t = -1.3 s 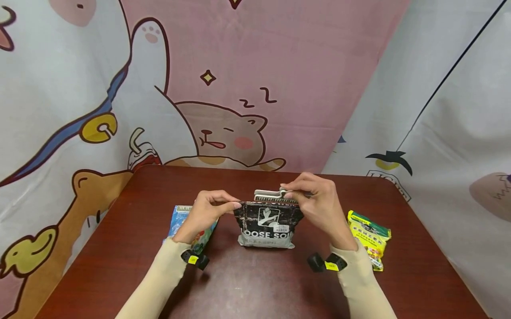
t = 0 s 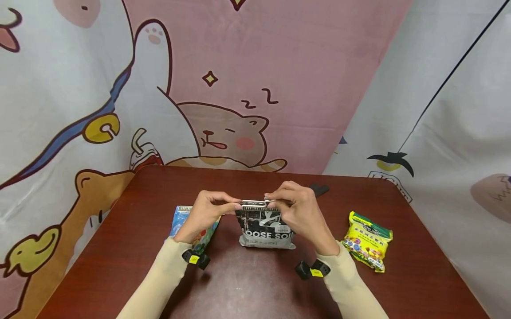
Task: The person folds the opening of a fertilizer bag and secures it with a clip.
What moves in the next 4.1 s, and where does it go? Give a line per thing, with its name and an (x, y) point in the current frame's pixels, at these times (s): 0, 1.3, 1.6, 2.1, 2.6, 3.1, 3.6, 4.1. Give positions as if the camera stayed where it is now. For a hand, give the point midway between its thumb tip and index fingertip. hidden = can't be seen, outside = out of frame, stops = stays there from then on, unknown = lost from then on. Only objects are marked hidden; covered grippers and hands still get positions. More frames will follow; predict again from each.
black and white LOOSE SOIL bag: (266, 227) (267, 228) (268, 227) (268, 228) (268, 226) (268, 225) (263, 229) (258, 235)
right hand: (272, 200) (273, 199) (288, 197) (303, 206) (304, 205) (302, 203) (295, 202) (288, 207)

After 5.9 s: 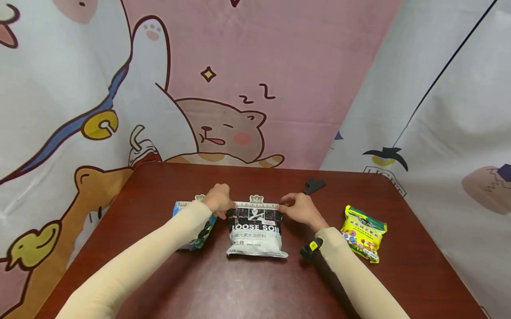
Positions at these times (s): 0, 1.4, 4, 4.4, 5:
yellow and green fertilizer bag: (363, 234) (363, 234) (361, 232) (358, 230) (354, 224)
left hand: (238, 206) (310, 187) unknown
right hand: (285, 204) (381, 192) (386, 225) (384, 216) (377, 209)

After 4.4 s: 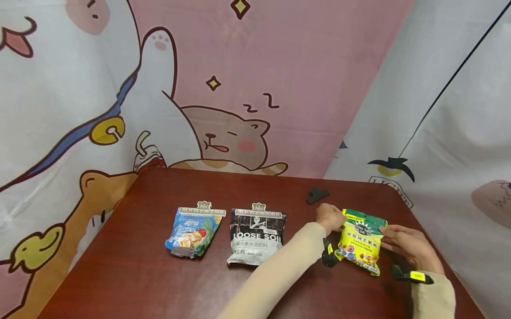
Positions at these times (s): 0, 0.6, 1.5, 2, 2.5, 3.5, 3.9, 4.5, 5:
yellow and green fertilizer bag: (362, 241) (358, 235) (344, 228) (332, 226) (328, 227) (327, 227) (326, 228) (326, 230) (324, 233)
left hand: (352, 220) (347, 214) (334, 211) (322, 211) (318, 213) (320, 210) (321, 215) stops
right hand: (389, 228) (382, 220) (371, 214) (361, 217) (357, 217) (353, 212) (349, 216) (347, 216) (345, 221)

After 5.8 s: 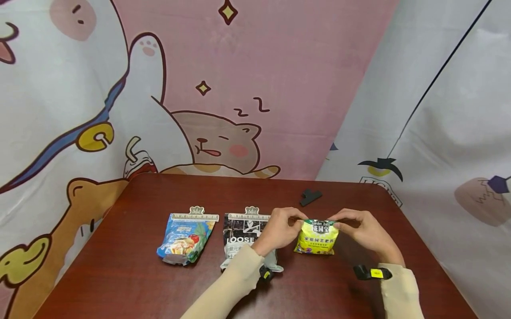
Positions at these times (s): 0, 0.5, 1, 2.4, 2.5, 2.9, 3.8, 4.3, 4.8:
left hand: (311, 222) (321, 226) (323, 228) (320, 230) (319, 230) (317, 229) (313, 229) stops
right hand: (337, 223) (330, 227) (326, 229) (334, 231) (335, 231) (337, 231) (340, 231) stops

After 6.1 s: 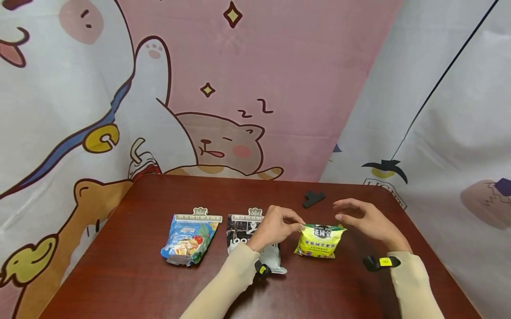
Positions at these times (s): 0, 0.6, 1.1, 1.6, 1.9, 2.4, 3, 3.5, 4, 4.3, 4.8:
black bag clip: (313, 198) (313, 198) (313, 198) (314, 198) (313, 198) (312, 198) (315, 201) (313, 202) (317, 204) (321, 206) (326, 207)
right hand: (341, 212) (333, 204) (325, 202) (317, 198) (316, 198) (317, 197) (321, 196) (320, 198) (324, 202) (328, 202) (334, 202)

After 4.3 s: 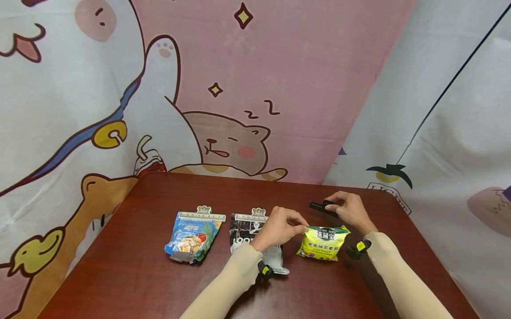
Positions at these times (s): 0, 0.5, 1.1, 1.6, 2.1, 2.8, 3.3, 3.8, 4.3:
black bag clip: (325, 207) (330, 208) (336, 208) (337, 211) (332, 217) (326, 224) (324, 226) stops
right hand: (332, 205) (338, 204) (345, 203) (345, 207) (341, 213) (335, 221) (333, 223) (330, 225) (328, 225)

